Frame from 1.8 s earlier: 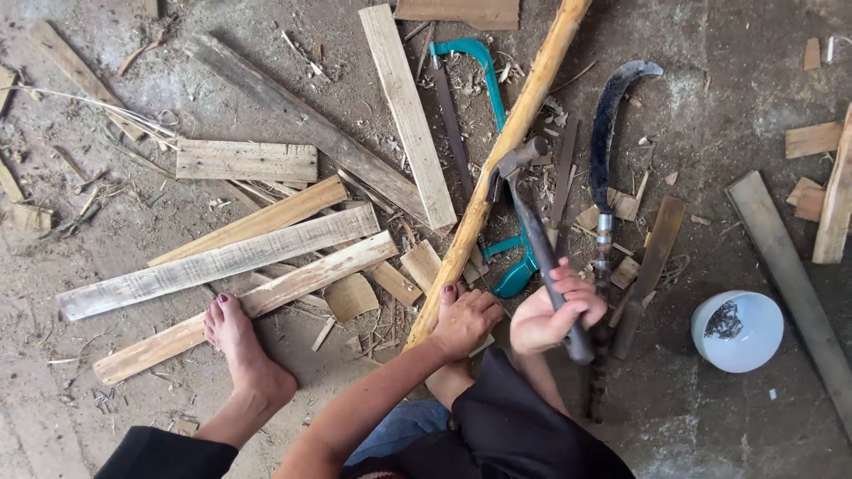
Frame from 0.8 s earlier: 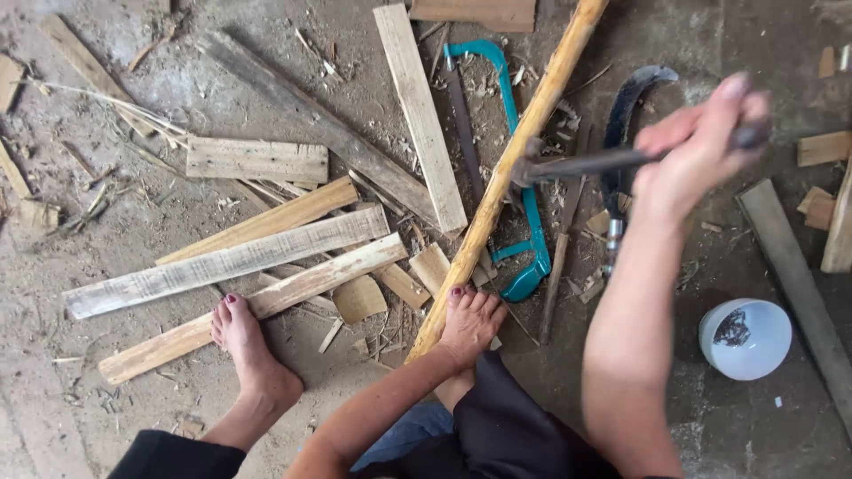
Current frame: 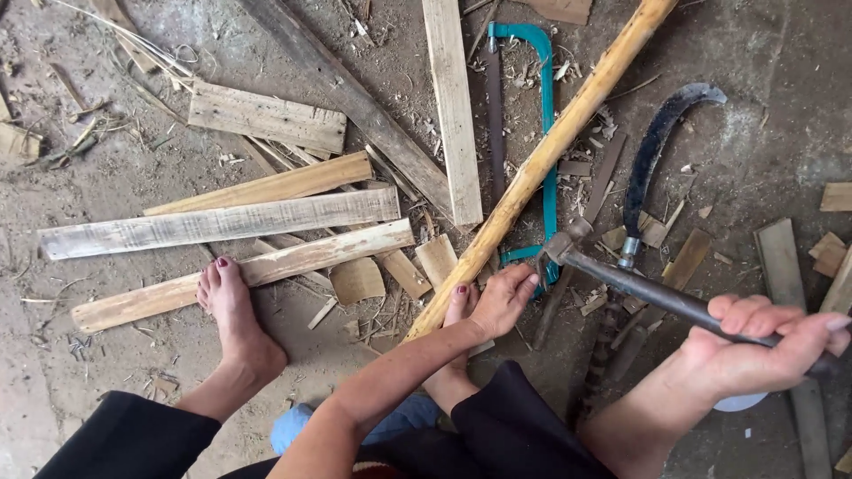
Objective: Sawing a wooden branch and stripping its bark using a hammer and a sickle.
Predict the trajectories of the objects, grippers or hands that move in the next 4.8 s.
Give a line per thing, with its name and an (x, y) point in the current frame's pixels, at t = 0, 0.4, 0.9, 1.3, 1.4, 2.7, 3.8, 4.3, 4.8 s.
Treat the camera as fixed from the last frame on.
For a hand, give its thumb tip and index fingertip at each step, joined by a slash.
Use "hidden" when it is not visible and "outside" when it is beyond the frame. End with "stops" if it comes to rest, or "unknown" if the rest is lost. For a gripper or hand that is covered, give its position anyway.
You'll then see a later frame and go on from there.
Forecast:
peeled wooden branch: (516, 197) (516, 197) (518, 212) (517, 216) (509, 224) (452, 215) (442, 210) (432, 223) (437, 232)
claw hammer: (672, 301) (678, 304) (678, 320) (672, 326) (677, 327) (522, 223) (498, 230) (474, 220) (589, 102)
left hand: (532, 279)/(533, 284) (576, 324)/(576, 326) (519, 243)/(514, 196) (512, 253)/(511, 198) (510, 261)/(505, 214) (447, 252)/(427, 220) (443, 235)/(426, 192) (395, 304)/(377, 273) (396, 309)/(379, 279)
right hand: (844, 328)/(796, 328) (831, 352)/(807, 342) (779, 347)/(765, 351) (690, 326)/(678, 330) (695, 324)/(681, 326) (503, 239)/(515, 242) (497, 240)/(502, 233) (525, 216)/(513, 249) outside/(687, 10)

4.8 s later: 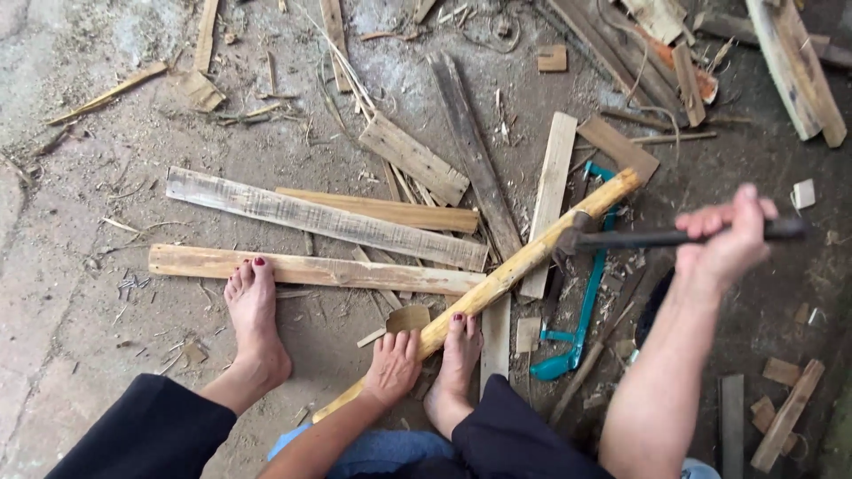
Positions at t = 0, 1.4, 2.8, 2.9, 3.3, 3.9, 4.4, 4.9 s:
peeled wooden branch: (474, 301) (496, 290) stops
claw hammer: (666, 238) (634, 320) (625, 297) (619, 285) (678, 251) (644, 319) (652, 326) (664, 280)
left hand: (417, 361)/(413, 327) (534, 367)/(530, 368) (502, 330)/(496, 333) (504, 327)/(496, 328) (510, 332)/(505, 323) (511, 287)/(517, 294) (519, 302)/(522, 298) (516, 356)/(518, 355)
right hand: (748, 194)/(741, 209) (716, 354)/(683, 363) (651, 322)/(631, 330) (634, 289)/(612, 307) (746, 220)/(746, 242) (718, 347)/(715, 357) (741, 362)/(728, 368) (721, 307)/(722, 318)

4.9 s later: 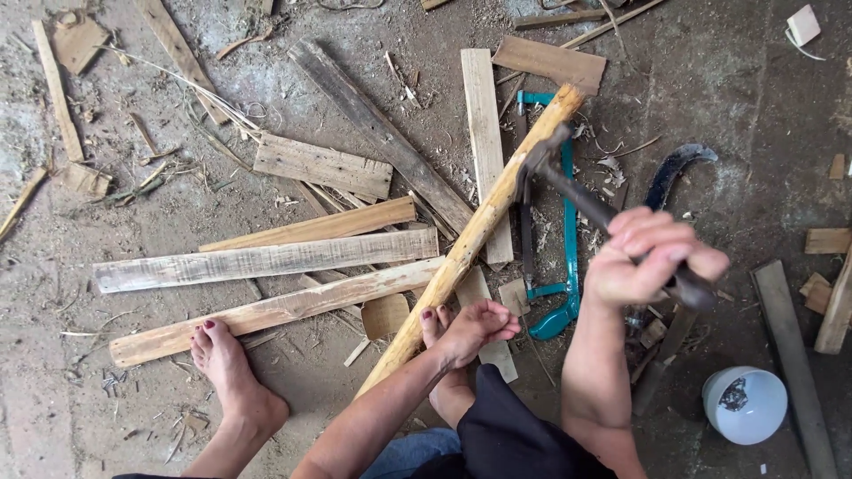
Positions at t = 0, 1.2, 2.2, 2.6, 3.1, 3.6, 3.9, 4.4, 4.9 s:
peeled wooden branch: (461, 255) (461, 255) (461, 255) (461, 255) (461, 255) (461, 255) (461, 255) (472, 260) (459, 282)
claw hammer: (607, 220) (524, 264) (600, 196) (655, 249) (623, 318) (685, 315) (721, 329) (658, 329) (651, 317)
left hand: (503, 316)/(506, 313) (496, 318)/(498, 325) (490, 290)/(503, 303) (487, 251)/(511, 259) (483, 269)/(495, 276) (529, 323)/(526, 331) (599, 337)/(578, 315) (494, 281)/(485, 242) (471, 288)/(458, 256)
right hand: (675, 238)/(681, 249) (480, 323)/(498, 325) (620, 174)/(621, 200) (828, 250)/(783, 270) (697, 354)/(691, 355) (775, 346)/(767, 356) outside/(828, 386) (729, 343)/(732, 354) (706, 346)/(718, 344)

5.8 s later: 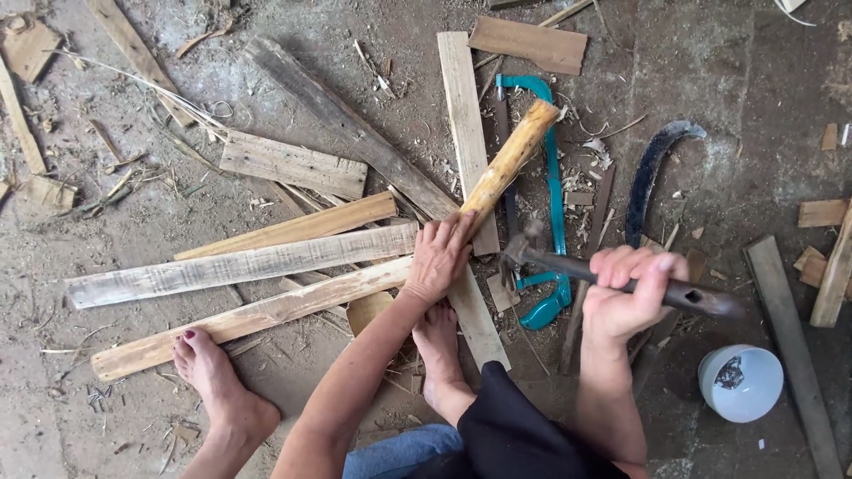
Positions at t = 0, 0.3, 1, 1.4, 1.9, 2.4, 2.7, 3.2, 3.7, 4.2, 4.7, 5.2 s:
peeled wooden branch: (426, 266) (423, 265) (428, 271) (428, 270) (418, 266) (429, 266) (424, 272) (426, 276) (436, 270) (430, 273) (432, 283) (432, 283)
claw hammer: (610, 277) (561, 211) (530, 231) (533, 193) (462, 147) (422, 118) (471, 181) (503, 236) (503, 171) (564, 64) (586, 232) (599, 266)
left hand: (469, 247)/(471, 210) (470, 249)/(465, 210) (467, 243)/(462, 205) (466, 239)/(461, 202) (460, 234)/(452, 199) (463, 228)/(452, 194) (422, 306)/(402, 273) (369, 375)/(356, 343) (373, 367)/(355, 339) (375, 366)/(348, 340) (478, 279)/(468, 249) (493, 305)/(495, 282)
right hand: (673, 258)/(642, 279) (575, 215)/(567, 228) (536, 266)/(544, 278) (559, 171)/(546, 205) (449, 93)/(454, 139) (393, 89)/(407, 117) (451, 179)/(463, 187) (536, 260)/(528, 271) (531, 116)/(528, 161) outside (712, 174)/(688, 201) (730, 250)/(707, 271)

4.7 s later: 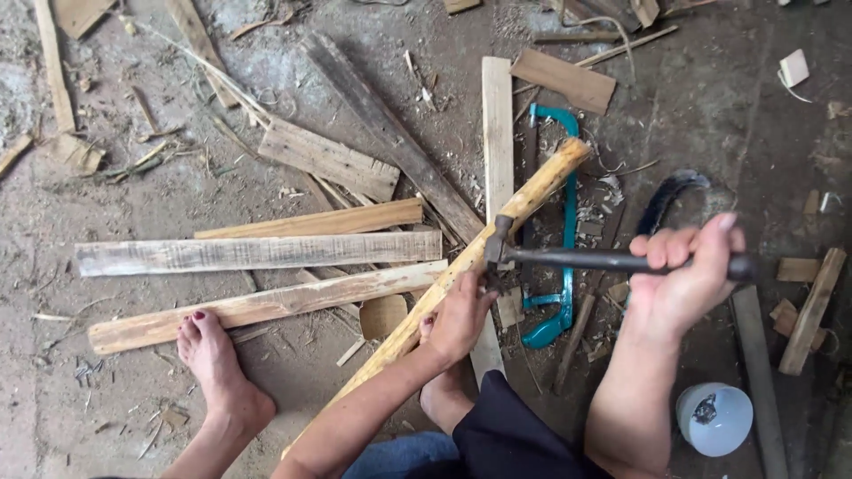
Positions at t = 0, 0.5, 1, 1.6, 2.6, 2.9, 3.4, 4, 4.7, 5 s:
claw hammer: (612, 261) (619, 293) (625, 251) (560, 254) (562, 218) (570, 213) (575, 262) (703, 191) (601, 370) (586, 372)
left hand: (491, 297)/(483, 267) (502, 323)/(507, 301) (485, 349)/(489, 341) (485, 342)/(491, 336) (491, 342)/(492, 336) (490, 341)/(491, 335) (491, 342)/(493, 337) (481, 341)/(490, 334) (476, 308)/(486, 315) (463, 316)/(470, 325)
right hand: (733, 219)/(710, 241) (741, 287)/(721, 304) (702, 293)/(684, 293) (544, 315)/(557, 318) (572, 227)/(574, 243) (564, 239)/(571, 257) (606, 307)/(591, 312) outside/(834, 171) (686, 398)/(687, 403) (627, 414)/(638, 417)

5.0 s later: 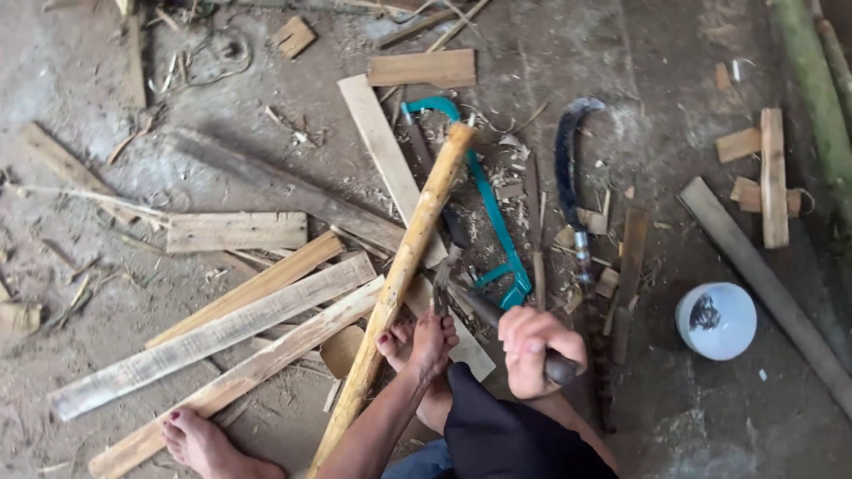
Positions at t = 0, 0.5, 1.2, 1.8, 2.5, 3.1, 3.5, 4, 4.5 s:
peeled wooden branch: (391, 295) (391, 295) (391, 295) (391, 295) (391, 295) (333, 312) (311, 345) (301, 337) (291, 441)
claw hammer: (499, 318) (590, 451) outside outside (616, 375) (551, 373) (551, 373) (551, 373) hidden
curved sickle: (582, 246) (582, 246) (582, 246) (582, 246) (582, 246) (553, 247) (544, 245) (538, 253) (565, 256)
left hand: (434, 309)/(442, 316) (438, 318)/(446, 324) (450, 339)/(449, 336) (450, 333)/(446, 330) (496, 284)/(493, 283) (321, 405)/(294, 382) (294, 433)/(300, 428) (277, 470)/(269, 443) outside
right hand: (529, 342)/(541, 342) (588, 375)/(575, 388) (735, 476)/outside (628, 391)/(623, 421) (545, 352)/(559, 366) (547, 286)/(565, 275) (544, 282)/(557, 271) (533, 288)/(541, 284) (559, 300)/(553, 288)

